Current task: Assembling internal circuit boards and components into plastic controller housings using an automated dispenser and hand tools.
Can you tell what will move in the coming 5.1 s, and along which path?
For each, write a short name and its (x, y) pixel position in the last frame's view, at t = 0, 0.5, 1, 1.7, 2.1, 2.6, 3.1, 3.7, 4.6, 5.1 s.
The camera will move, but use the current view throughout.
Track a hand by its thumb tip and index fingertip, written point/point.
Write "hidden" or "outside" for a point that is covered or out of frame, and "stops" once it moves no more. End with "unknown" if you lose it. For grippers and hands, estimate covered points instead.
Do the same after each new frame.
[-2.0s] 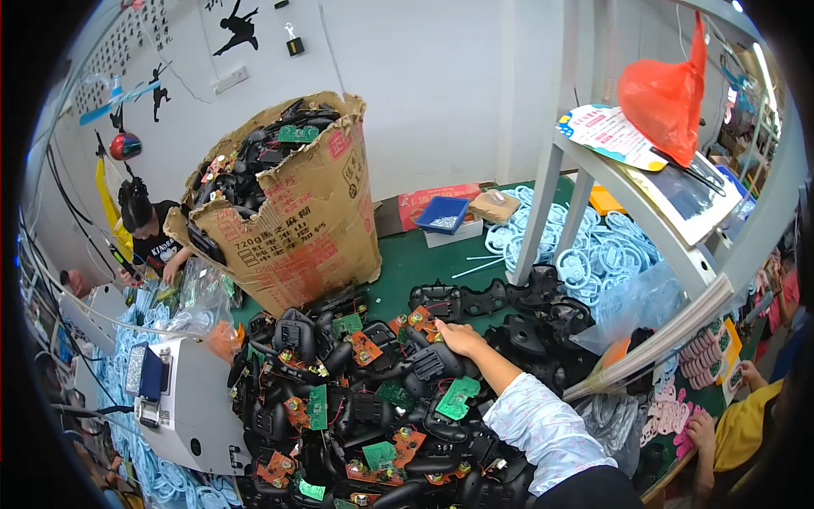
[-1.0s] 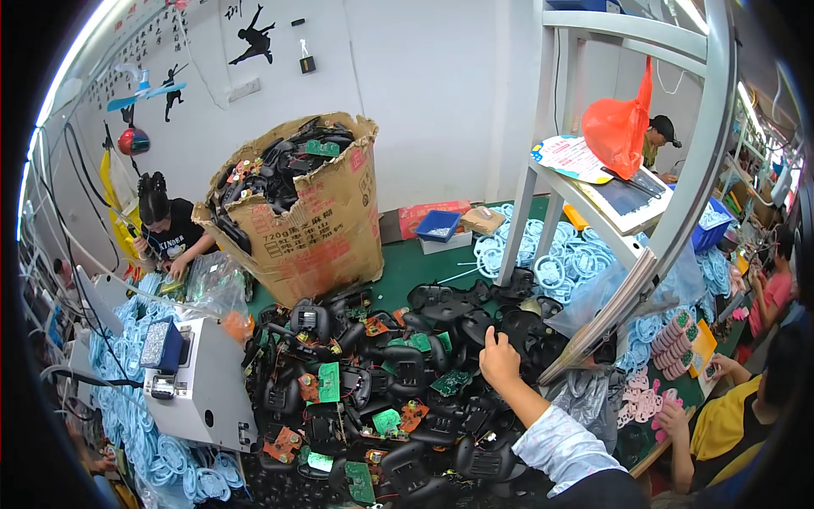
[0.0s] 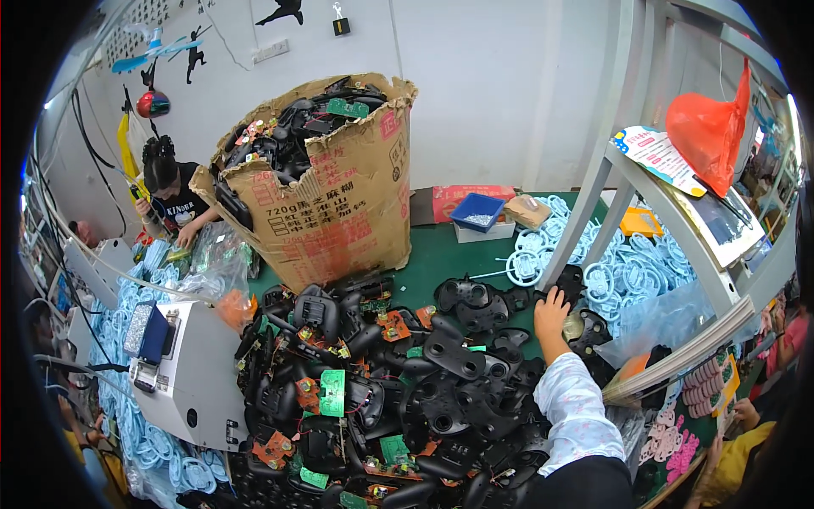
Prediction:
black controller front shell: (563, 286) (509, 353) (493, 373) hidden hidden hidden hidden hidden hidden hidden
right hand: (541, 309)/(544, 306) (511, 356)/(521, 339) (508, 364)/(513, 373) (496, 501)/(496, 478) outside outside outside outside outside outside

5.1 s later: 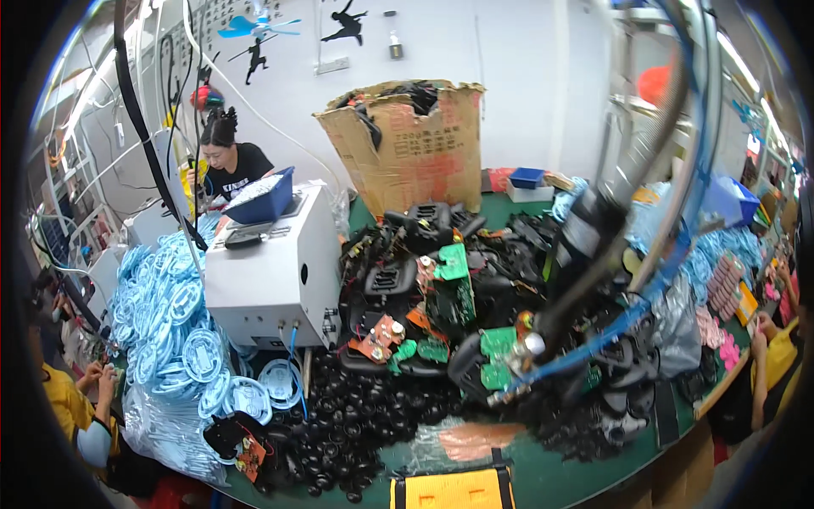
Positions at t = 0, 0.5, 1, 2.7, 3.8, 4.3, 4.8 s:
left hand: outside/(430, 505) outside unknown
right hand: (534, 496)/(534, 502) outside unknown

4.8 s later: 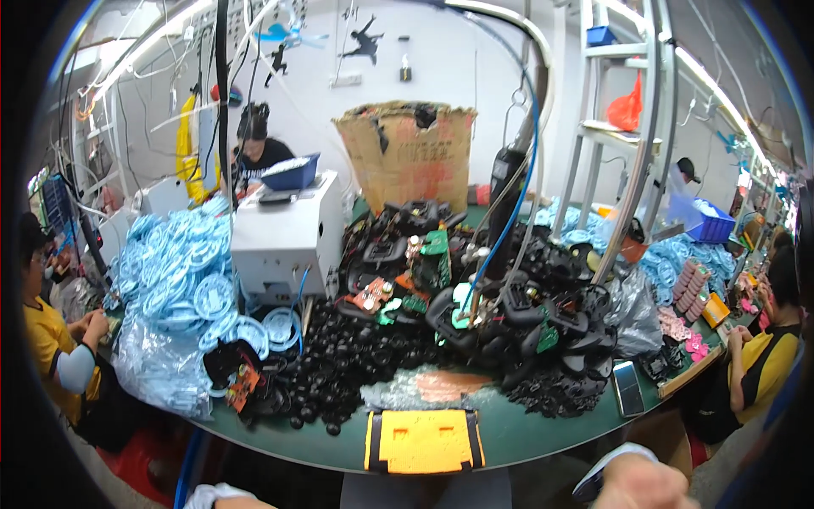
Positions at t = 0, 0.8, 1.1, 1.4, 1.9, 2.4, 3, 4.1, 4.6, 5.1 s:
black controller housing: (521, 300) (528, 301) (515, 310) (515, 316) (545, 270) (558, 294) (452, 415) (417, 420) (424, 419) (424, 415)
orange and green circuit board: hidden hidden hidden hidden (514, 308) (527, 320) (448, 463) (432, 464) (439, 431) (440, 436)
black electric screwdriver with blue hose: (504, 201) (504, 201) (504, 201) (514, 200) (502, 196) (484, 211) (532, 202) stops

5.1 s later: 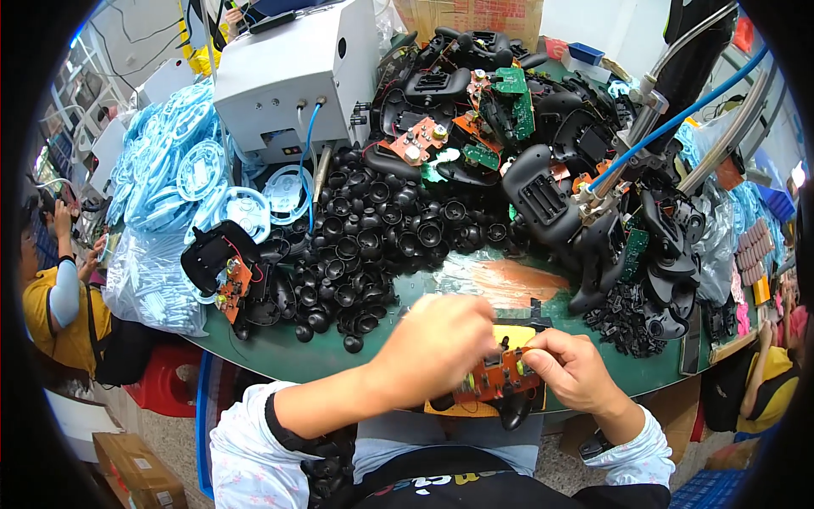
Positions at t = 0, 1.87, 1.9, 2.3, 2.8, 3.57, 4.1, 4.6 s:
black controller housing: (499, 384) (492, 385) (493, 386) (493, 388) (493, 388) (480, 391) (489, 392) (489, 396)
orange and green circuit board: (496, 375) (458, 380) (459, 380) (465, 380) (467, 384) (489, 370) (496, 373) (497, 384)
left hand: (486, 349)/(484, 340) (455, 393)/(460, 367) (455, 393)/(461, 368) (463, 391)/(469, 368) (468, 395)/(475, 371) (492, 387)/(492, 358) (496, 397)/(500, 376) (494, 401)/(502, 383)
right hand: (523, 355)/(523, 357) (546, 353)/(541, 350) (551, 347)/(545, 346) (542, 367)/(545, 361) (537, 363)/(545, 359) (518, 391)/(522, 382) (518, 397)/(538, 365) (499, 417)/(502, 350)

